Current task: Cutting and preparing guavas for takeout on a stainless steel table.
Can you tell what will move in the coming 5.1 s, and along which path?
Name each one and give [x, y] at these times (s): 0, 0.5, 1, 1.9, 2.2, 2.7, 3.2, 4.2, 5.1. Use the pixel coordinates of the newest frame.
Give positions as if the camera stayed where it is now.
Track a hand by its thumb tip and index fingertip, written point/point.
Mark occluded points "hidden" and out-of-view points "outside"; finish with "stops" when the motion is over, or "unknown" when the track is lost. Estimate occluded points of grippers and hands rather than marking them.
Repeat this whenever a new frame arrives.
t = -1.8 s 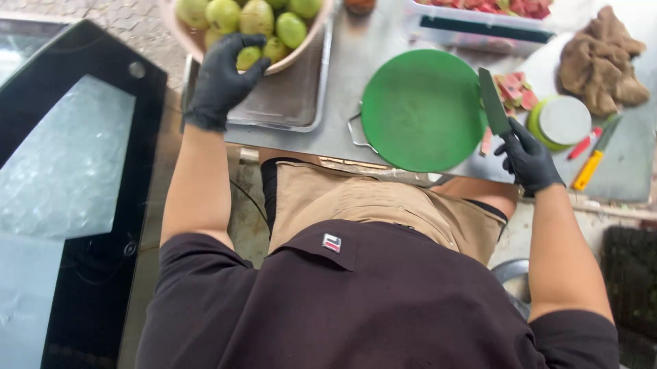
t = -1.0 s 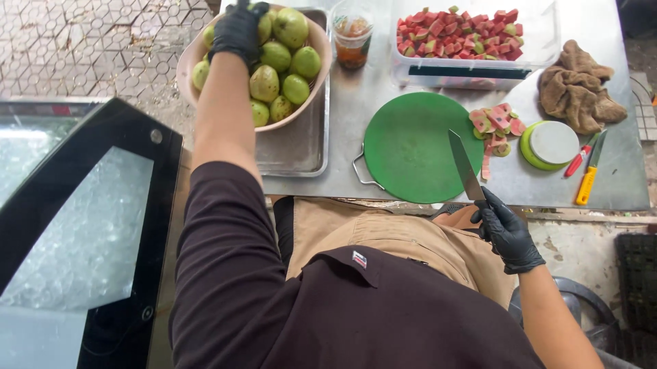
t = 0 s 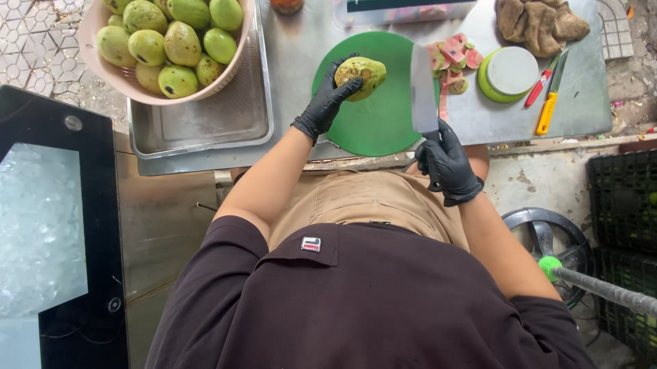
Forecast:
large kitchen knife with black handle: [425, 99] [394, 110] [389, 108] [398, 105] [391, 102] [381, 102] [377, 106] [428, 65] [426, 89]
green guava with pink flesh: [360, 78] [359, 95] [359, 99] [354, 96] [356, 95] [356, 93] [336, 90] [345, 96] [355, 101]
left hand: [360, 82]/[355, 55] [357, 97]/[349, 73] [359, 102]/[349, 77] [358, 82]/[335, 77] [363, 115]/[359, 66] [355, 114]/[346, 74] [353, 112]/[328, 68] [313, 85]/[357, 80] [331, 96]/[366, 85]
right hand: [429, 140]/[431, 114] [411, 145]/[408, 106] [402, 145]/[399, 107] [405, 143]/[409, 105] [403, 144]/[403, 103] [401, 147]/[391, 107] [392, 140]/[386, 110] [446, 82]/[437, 70] [450, 113]/[438, 101]

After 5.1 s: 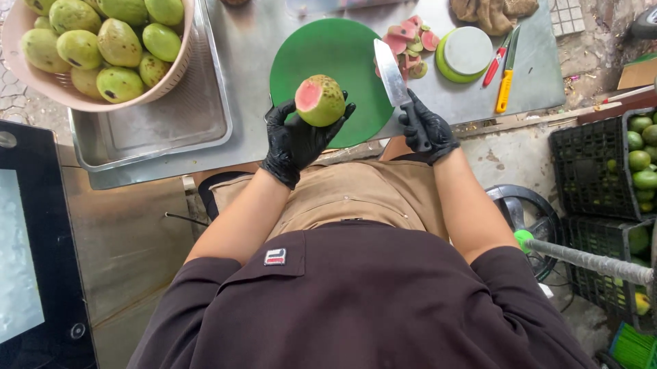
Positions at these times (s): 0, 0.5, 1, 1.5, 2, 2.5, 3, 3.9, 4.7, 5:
large kitchen knife with black handle: [393, 80] [365, 60] [390, 70] [431, 85] [378, 119] [362, 113] [362, 107] [417, 20] [361, 119] [351, 117]
green guava with pink flesh: [319, 100] [332, 99] [365, 117] [391, 95] [380, 88] [380, 93] [376, 99] [355, 95] [361, 81] [364, 87]
green-brown guava end slice: hidden [348, 48] [370, 54] [389, 53] stops
blemished strip of guava peel: hidden hidden hidden hidden hidden [392, 104] [388, 115] [414, 45] [421, 67] [421, 67]
left hand: [293, 97]/[329, 82] [336, 117]/[323, 68] [367, 130]/[379, 87] [393, 110]/[404, 77] [389, 112]/[384, 52] [387, 124]/[383, 59] [374, 139]/[378, 64] [353, 125]/[364, 55] [358, 89]/[361, 44] [366, 90]/[367, 52]
right hand: [418, 102]/[406, 90] [384, 107]/[384, 80] [404, 114]/[400, 87] [440, 126]/[441, 100] [406, 157]/[414, 118] [394, 149]/[407, 100] [394, 150]/[406, 99] [424, 60]/[431, 25] [391, 156]/[403, 113] [386, 156]/[395, 109]

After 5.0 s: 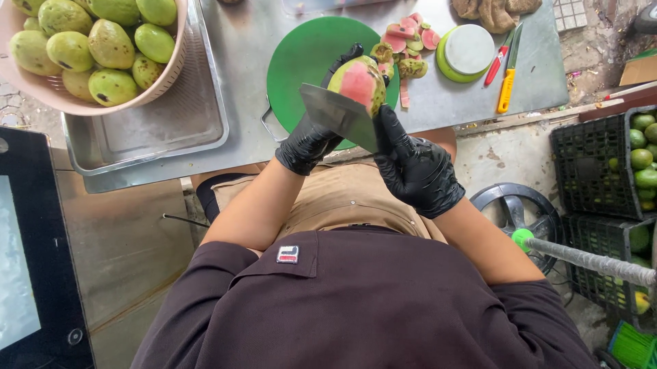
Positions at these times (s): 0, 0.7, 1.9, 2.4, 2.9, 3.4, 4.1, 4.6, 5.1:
large kitchen knife with black handle: [344, 117] [335, 151] [349, 81] [420, 36] [405, 37] [348, 100] [332, 93] [333, 97] [393, 35]
green guava with pink flesh: [357, 87] [351, 111] [353, 114] [329, 83] [340, 80] [340, 69] [341, 74] [333, 90] [336, 76]
left hand: [359, 90]/[360, 52] [350, 145]/[363, 67] [333, 147]/[358, 88] [314, 100]/[341, 58] [335, 98]/[347, 66] [346, 97]/[327, 53] [338, 115]/[333, 70] [333, 127]/[326, 50] [328, 101]/[338, 55]
right hand: [380, 156]/[388, 108] [380, 181]/[392, 119] [392, 141]/[385, 103] [433, 43]/[424, 74] [424, 33]/[400, 53] [375, 130]/[392, 81] [367, 134]/[381, 76] [375, 138]/[385, 82] [403, 70]/[392, 42]

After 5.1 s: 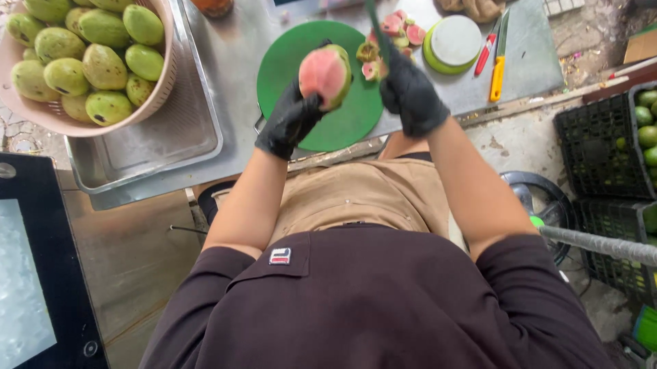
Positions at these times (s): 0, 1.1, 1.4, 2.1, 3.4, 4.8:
large kitchen knife with black handle: [379, 33] [326, 83] [336, 68] [346, 65] [394, 25] [310, 89]
green guava with pink flesh: [324, 78] [332, 96] [329, 103] [318, 84] [332, 96] [330, 94]
left hand: [317, 103]/[325, 57] [333, 130]/[330, 66] [327, 130]/[325, 73] [323, 104]/[315, 53] [322, 108]/[334, 78] [338, 118]/[329, 70]
right hand: [392, 66]/[378, 40] [364, 129]/[365, 81] [374, 121]/[378, 77] [376, 99]/[378, 61] [405, 28]/[391, 46] [352, 117]/[345, 75]

